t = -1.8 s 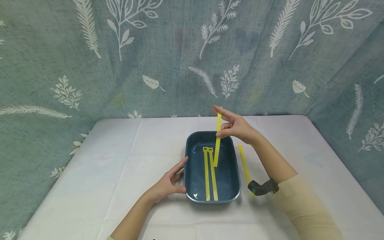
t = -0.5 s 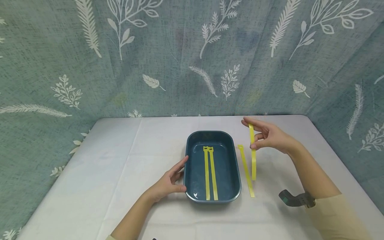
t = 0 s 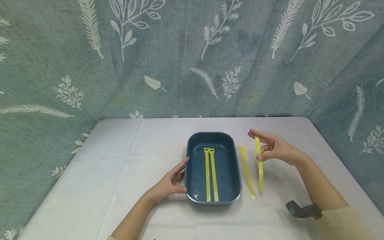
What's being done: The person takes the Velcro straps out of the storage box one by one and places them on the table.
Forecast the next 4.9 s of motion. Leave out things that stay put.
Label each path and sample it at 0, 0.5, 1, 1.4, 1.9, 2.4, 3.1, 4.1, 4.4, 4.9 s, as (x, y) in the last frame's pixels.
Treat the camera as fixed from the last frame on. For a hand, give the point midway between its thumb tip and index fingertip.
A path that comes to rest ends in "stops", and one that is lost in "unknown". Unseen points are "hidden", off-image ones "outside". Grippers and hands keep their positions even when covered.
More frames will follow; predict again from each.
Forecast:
yellow Velcro strap: (260, 162) (259, 168) (257, 170) (257, 170) (255, 168) (256, 169) (253, 165) stops
right hand: (246, 145) (247, 153) (245, 155) (243, 156) (243, 159) (243, 161) (242, 156) (232, 142) (229, 141) (221, 138)

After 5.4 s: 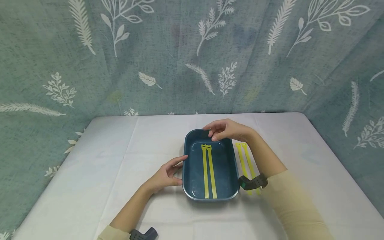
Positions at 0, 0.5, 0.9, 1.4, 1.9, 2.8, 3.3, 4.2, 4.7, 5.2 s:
yellow Velcro strap: (205, 171) (205, 171) (205, 171) (205, 172) (198, 172) (196, 172) (194, 162) (199, 152) (196, 145) (196, 141)
right hand: (201, 135) (192, 140) (193, 145) (195, 151) (190, 151) (187, 152) (184, 145) (186, 130) (188, 128) (188, 125)

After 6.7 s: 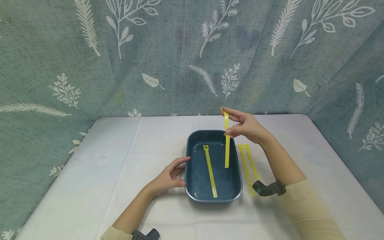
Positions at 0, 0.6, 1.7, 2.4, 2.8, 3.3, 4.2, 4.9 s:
yellow Velcro strap: (227, 138) (245, 147) (267, 167) (265, 169) (264, 169) (263, 170) (264, 171) (260, 163)
right hand: (217, 120) (233, 129) (254, 149) (252, 153) (251, 155) (251, 155) (250, 161) (249, 147)

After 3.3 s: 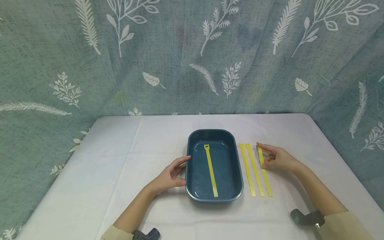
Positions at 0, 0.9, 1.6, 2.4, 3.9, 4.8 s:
yellow Velcro strap: (264, 169) (265, 172) (261, 157) stops
right hand: (251, 155) (251, 160) (250, 146) (235, 135) (204, 142) (198, 151)

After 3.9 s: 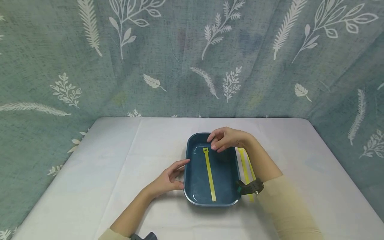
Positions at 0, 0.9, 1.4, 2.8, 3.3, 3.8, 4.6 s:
yellow Velcro strap: (209, 174) (209, 175) (203, 174) (201, 170) (207, 163) (204, 161) (204, 152)
right hand: (203, 145) (198, 154) (191, 153) (188, 153) (188, 145) (189, 145) (191, 140)

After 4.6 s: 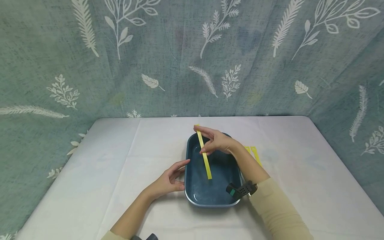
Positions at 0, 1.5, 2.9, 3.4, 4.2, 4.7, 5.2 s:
yellow Velcro strap: (204, 152) (233, 144) (271, 162) (275, 169) (278, 174) (272, 173) (271, 173)
right hand: (191, 140) (220, 129) (257, 147) (259, 155) (263, 158) (257, 159) (257, 162)

